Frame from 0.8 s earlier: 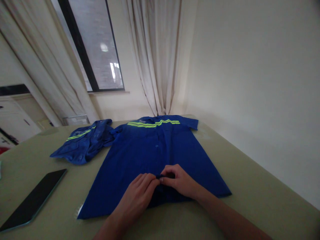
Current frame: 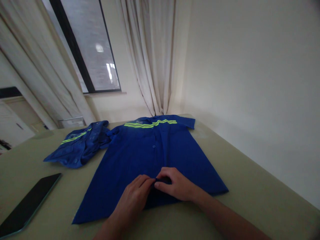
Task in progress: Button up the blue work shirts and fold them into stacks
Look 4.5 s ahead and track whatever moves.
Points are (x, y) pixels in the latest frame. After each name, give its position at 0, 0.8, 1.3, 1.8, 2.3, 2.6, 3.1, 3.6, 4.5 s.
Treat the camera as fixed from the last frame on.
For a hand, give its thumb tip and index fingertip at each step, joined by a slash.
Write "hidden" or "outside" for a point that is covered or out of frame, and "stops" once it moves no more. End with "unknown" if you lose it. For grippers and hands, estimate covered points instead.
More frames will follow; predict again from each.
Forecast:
left hand: (149, 185)/(157, 181) (151, 183)/(154, 181) (153, 188)/(153, 187) (163, 202)/(165, 204) (163, 187)/(165, 190) (158, 165)/(160, 165) (158, 165)/(161, 161) (159, 165)/(164, 163) (159, 165)/(162, 160)
right hand: (155, 188)/(156, 183) (154, 182)/(156, 183) (155, 178)/(158, 184) (155, 179)/(158, 176) (165, 168)/(165, 165) (166, 167)/(165, 163) (164, 166)/(163, 161) (165, 166)/(164, 161) (165, 168)/(162, 163)

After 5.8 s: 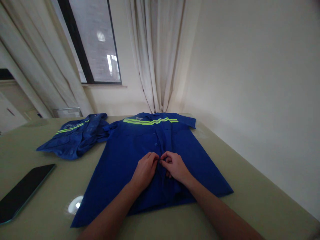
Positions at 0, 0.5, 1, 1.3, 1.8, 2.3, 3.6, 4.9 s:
blue work shirt with neon stripes: (157, 151) (157, 150) (157, 150) (157, 150) (156, 150) (157, 153) (165, 159) (164, 160)
left hand: (156, 159)/(159, 161) (157, 160)/(160, 161) (159, 159)/(158, 161) (159, 161)/(162, 159) (156, 163)/(155, 168) (160, 204)/(160, 194) (161, 158)/(161, 158) (163, 154)/(164, 156)
right hand: (160, 162)/(160, 160) (161, 162)/(161, 161) (161, 161)/(162, 160) (161, 158)/(162, 160) (161, 173)/(160, 167) (169, 166)/(161, 168) (168, 158)/(166, 156) (166, 156)/(165, 156)

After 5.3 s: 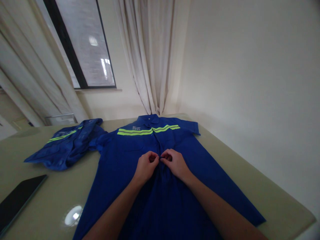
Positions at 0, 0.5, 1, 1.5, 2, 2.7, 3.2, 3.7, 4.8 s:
blue work shirt with neon stripes: (160, 164) (160, 164) (161, 165) (160, 169) (160, 169) (160, 169) (160, 169) (159, 169) (161, 180)
left hand: (159, 157)/(159, 158) (158, 161)/(161, 156) (158, 159)/(159, 155) (158, 165)/(159, 162) (149, 150)/(155, 151) (154, 152)/(156, 153) (155, 150)/(154, 148) (154, 153)/(157, 152) (152, 149)/(152, 149)
right hand: (161, 160)/(161, 157) (162, 158)/(162, 158) (165, 159)/(161, 157) (161, 149)/(158, 149) (154, 156)/(158, 151) (159, 149)/(156, 150) (157, 152)/(156, 152) (158, 151)/(157, 152) (157, 144)/(156, 147)

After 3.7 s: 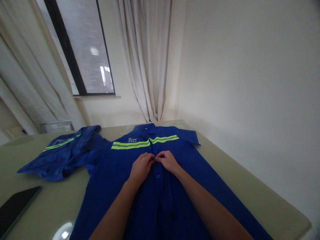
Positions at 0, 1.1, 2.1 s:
blue work shirt with neon stripes: (158, 177) (160, 189) (161, 188)
right hand: (156, 158)/(155, 159) (155, 151)/(154, 154) (154, 156)/(153, 154)

